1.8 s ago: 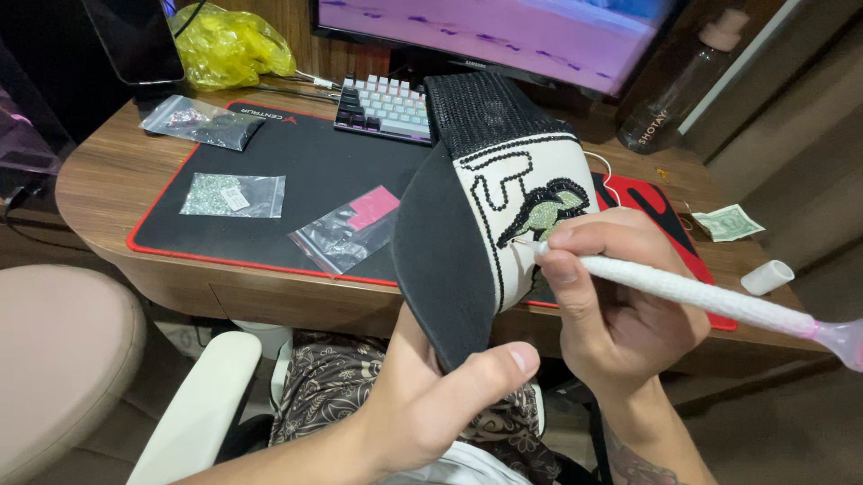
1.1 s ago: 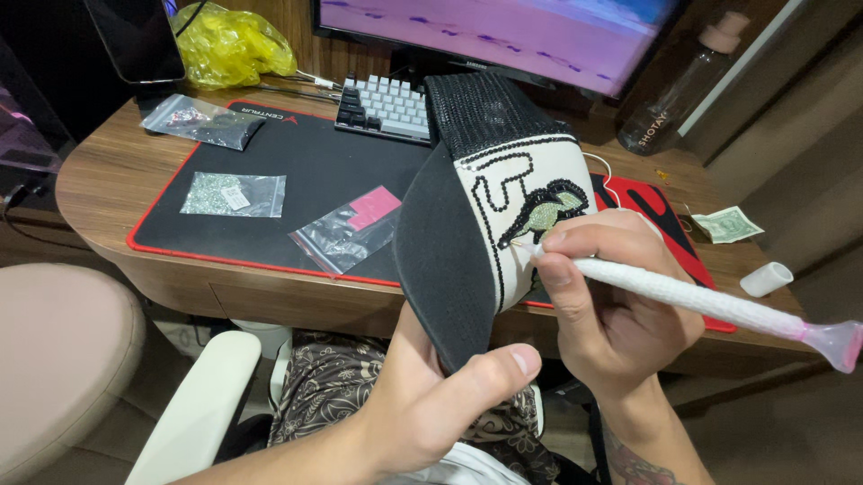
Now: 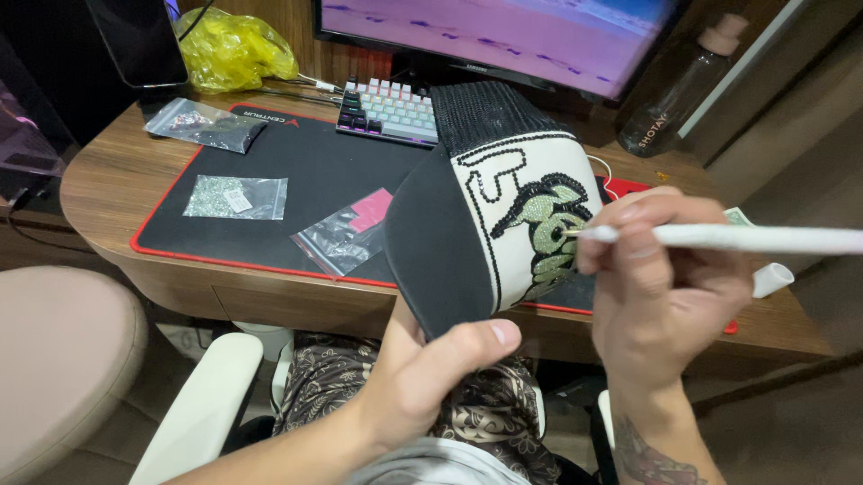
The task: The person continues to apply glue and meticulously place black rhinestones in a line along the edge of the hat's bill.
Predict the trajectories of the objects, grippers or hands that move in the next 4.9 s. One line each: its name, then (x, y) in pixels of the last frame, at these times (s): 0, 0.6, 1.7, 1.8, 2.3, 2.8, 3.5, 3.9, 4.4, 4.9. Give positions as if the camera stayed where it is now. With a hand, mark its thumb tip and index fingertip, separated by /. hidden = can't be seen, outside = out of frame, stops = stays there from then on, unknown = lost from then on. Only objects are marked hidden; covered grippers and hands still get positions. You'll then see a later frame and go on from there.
black and white rhinestone cap: (485, 209) (456, 179) (389, 139) (389, 140) (393, 146) (398, 151) (399, 154) (402, 158) (398, 155) (467, 195)
white rhinestone picker pen with pink end: (742, 238) (725, 174) (527, 192) (527, 193) (523, 193) (519, 196) (516, 196) (513, 197) (556, 179) (694, 256)
left hand: (513, 327)/(531, 253) (498, 293)/(493, 235) (443, 227)/(431, 225) (444, 229)/(431, 225) (447, 227)/(430, 216) (445, 229)/(431, 226) (449, 232)/(437, 229) (452, 231)/(441, 222) (449, 239)/(437, 208) (503, 298)/(512, 232)
right hand: (634, 225)/(630, 227) (675, 149)/(664, 159) (493, 209)/(496, 212) (494, 208)/(498, 212) (486, 211)/(487, 212) (482, 215)/(484, 216) (483, 218)/(481, 219) (480, 219)/(479, 221) (517, 195)/(515, 196) (572, 230)/(577, 223)

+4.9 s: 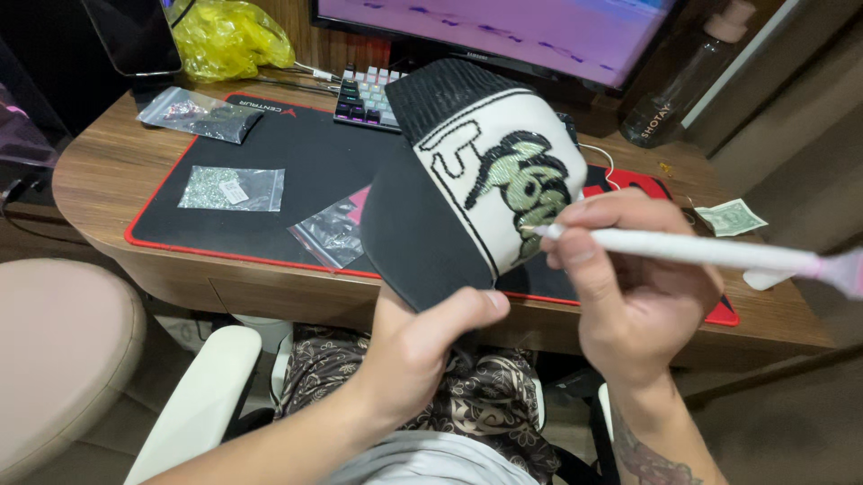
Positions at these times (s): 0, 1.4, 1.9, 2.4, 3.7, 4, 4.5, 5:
black and white rhinestone cap: (468, 189) (497, 202) (493, 197) (381, 143) (347, 114) (380, 136) (426, 166) (493, 237)
white rhinestone picker pen with pink end: (701, 251) (694, 305) (726, 273) (590, 167) (584, 253) stops
B-7000 glue tube: hidden hidden hidden hidden hidden (574, 200) (736, 139) outside
left hand: (505, 295)/(514, 226) (541, 361)/(542, 256) (537, 346)/(542, 247) (416, 234)/(405, 207) (349, 197)/(340, 230) (383, 210)/(367, 199) (436, 244)/(419, 186) (493, 313)/(494, 222)
right hand: (577, 225)/(581, 217) (564, 258)/(573, 249) (611, 241)/(614, 239) (538, 174)/(537, 177) (541, 208)/(544, 192) (558, 209)/(590, 180) (728, 174)/(760, 87) outside/(848, 178)

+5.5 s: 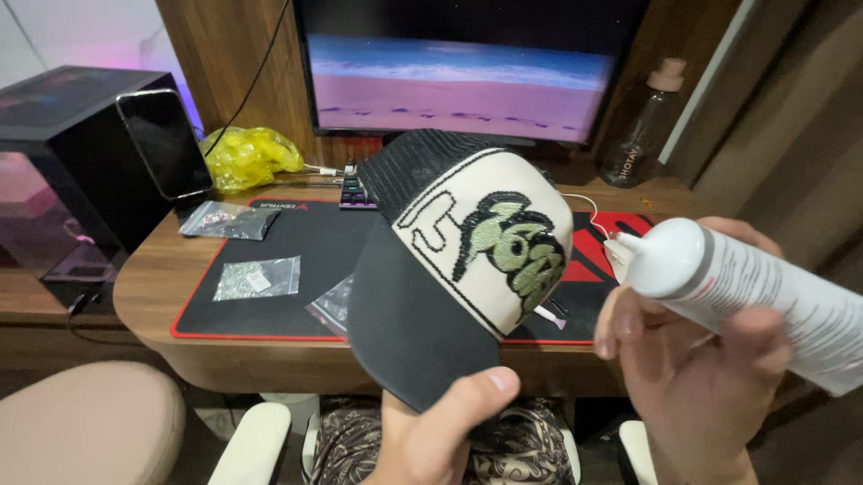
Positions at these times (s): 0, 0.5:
B-7000 glue tube: (755, 299) (690, 338)
left hand: (501, 378)/(482, 312) (532, 406)/(500, 325)
right hand: (768, 322)/(714, 225) (617, 330)/(598, 265)

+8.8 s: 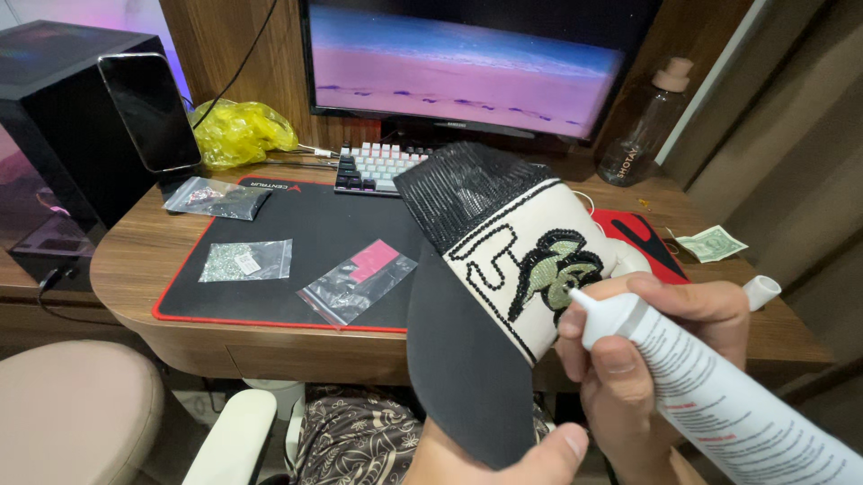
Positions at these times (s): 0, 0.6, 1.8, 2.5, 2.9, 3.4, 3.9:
black and white rhinestone cap: (496, 294) (395, 224) (393, 212) (377, 210) stops
white rhinestone picker pen with pink end: hidden (543, 293) (543, 293) (522, 282) (530, 226) (532, 242) (497, 239)
B-7000 glue tube: (721, 404) (708, 217) (587, 248) (581, 273) stops
left hand: (577, 427)/(532, 320) (434, 281)/(398, 214) (414, 263)/(374, 190) (404, 259)/(373, 188) (405, 259)/(372, 192) (404, 260)/(373, 197) (410, 259)/(401, 225)
right hand: (617, 341)/(660, 308) (624, 186)/(633, 192) (561, 240)/(586, 222) (508, 295)/(509, 273) (535, 224)/(526, 195) (496, 248)/(491, 241) (473, 260)/(473, 266)

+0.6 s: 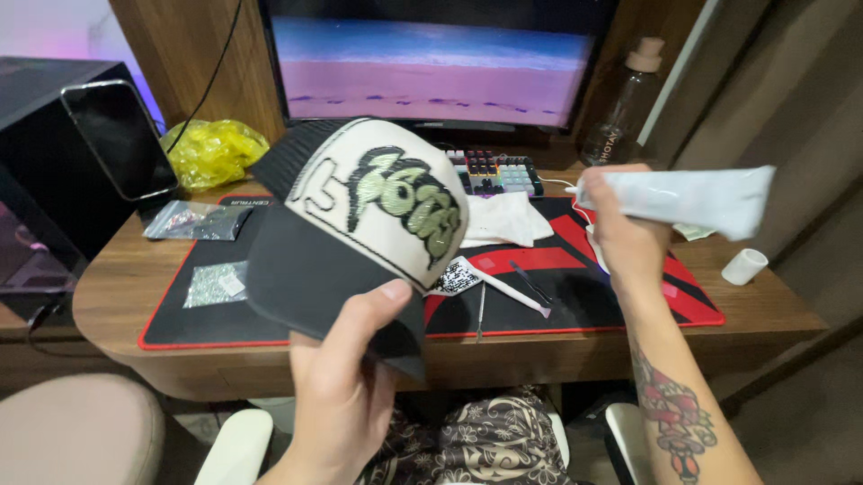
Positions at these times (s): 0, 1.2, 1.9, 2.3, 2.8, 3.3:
black and white rhinestone cap: (357, 236) (353, 224) (336, 224) stops
white rhinestone picker pen with pink end: (512, 292) (512, 292) (497, 280) (494, 224) (503, 239) (469, 239)
B-7000 glue tube: (677, 198) (568, 237) (564, 263) stops
left hand: (398, 290)/(362, 225) (377, 274)/(334, 203) (366, 271)/(333, 202) (367, 271)/(332, 206) (366, 272)/(333, 211) (372, 270)/(362, 236)
right hand: (593, 174)/(604, 179) (543, 231)/(566, 211) (493, 292)/(493, 269) (511, 219)/(501, 190) (477, 246)/(472, 239) (456, 260)/(457, 265)

